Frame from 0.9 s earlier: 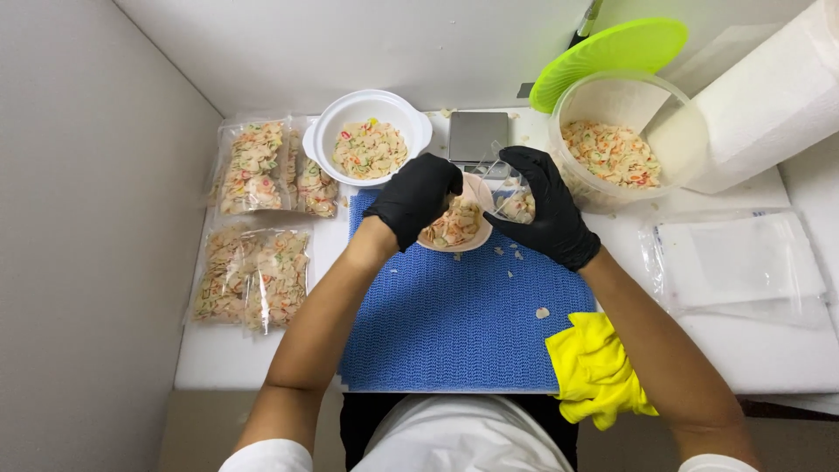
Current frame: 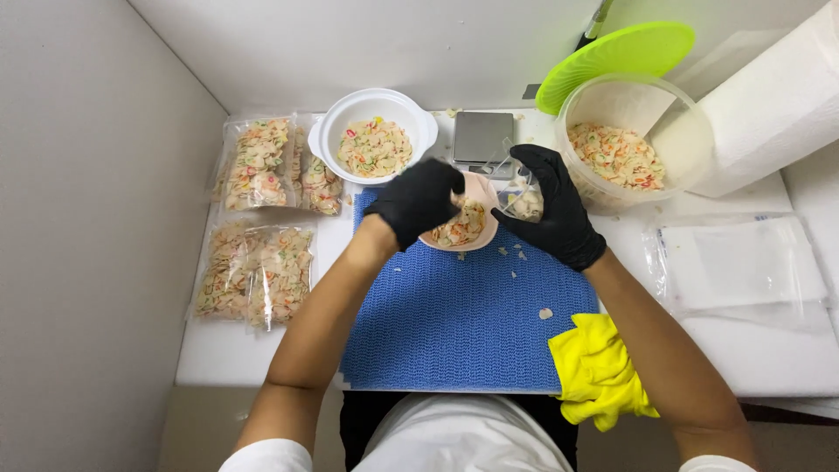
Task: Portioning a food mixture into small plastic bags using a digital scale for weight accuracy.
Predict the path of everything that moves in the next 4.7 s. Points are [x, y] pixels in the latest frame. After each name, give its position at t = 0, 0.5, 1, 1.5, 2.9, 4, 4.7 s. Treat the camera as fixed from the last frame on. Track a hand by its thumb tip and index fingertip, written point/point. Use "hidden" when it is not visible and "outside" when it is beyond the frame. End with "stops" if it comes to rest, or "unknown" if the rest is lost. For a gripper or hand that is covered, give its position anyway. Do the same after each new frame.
left hand: [460, 194]/[460, 183] [454, 184]/[458, 180] [484, 173]/[491, 150] [452, 214]/[455, 200] [483, 175]/[489, 164] [458, 189]/[459, 188] [472, 207]/[469, 189]

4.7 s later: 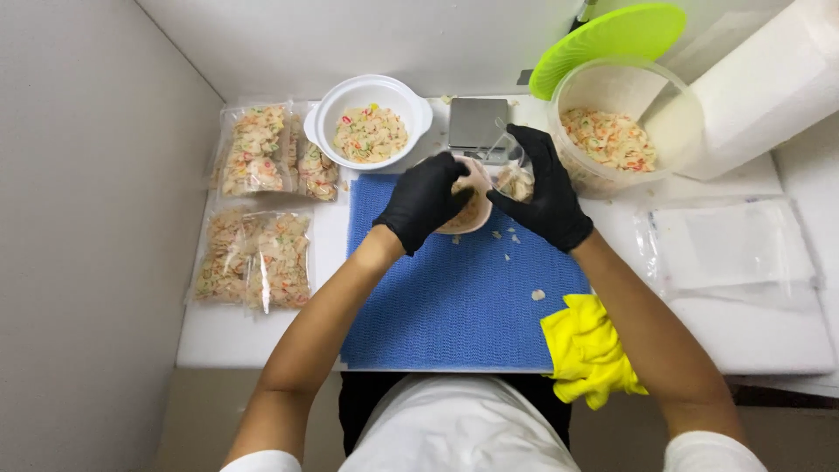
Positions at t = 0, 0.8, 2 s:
left hand: [468, 189]/[465, 172] [484, 156]/[481, 144] [470, 161]/[467, 149]
right hand: [484, 194]/[509, 125] [473, 201]/[492, 137] [476, 186]/[500, 128]

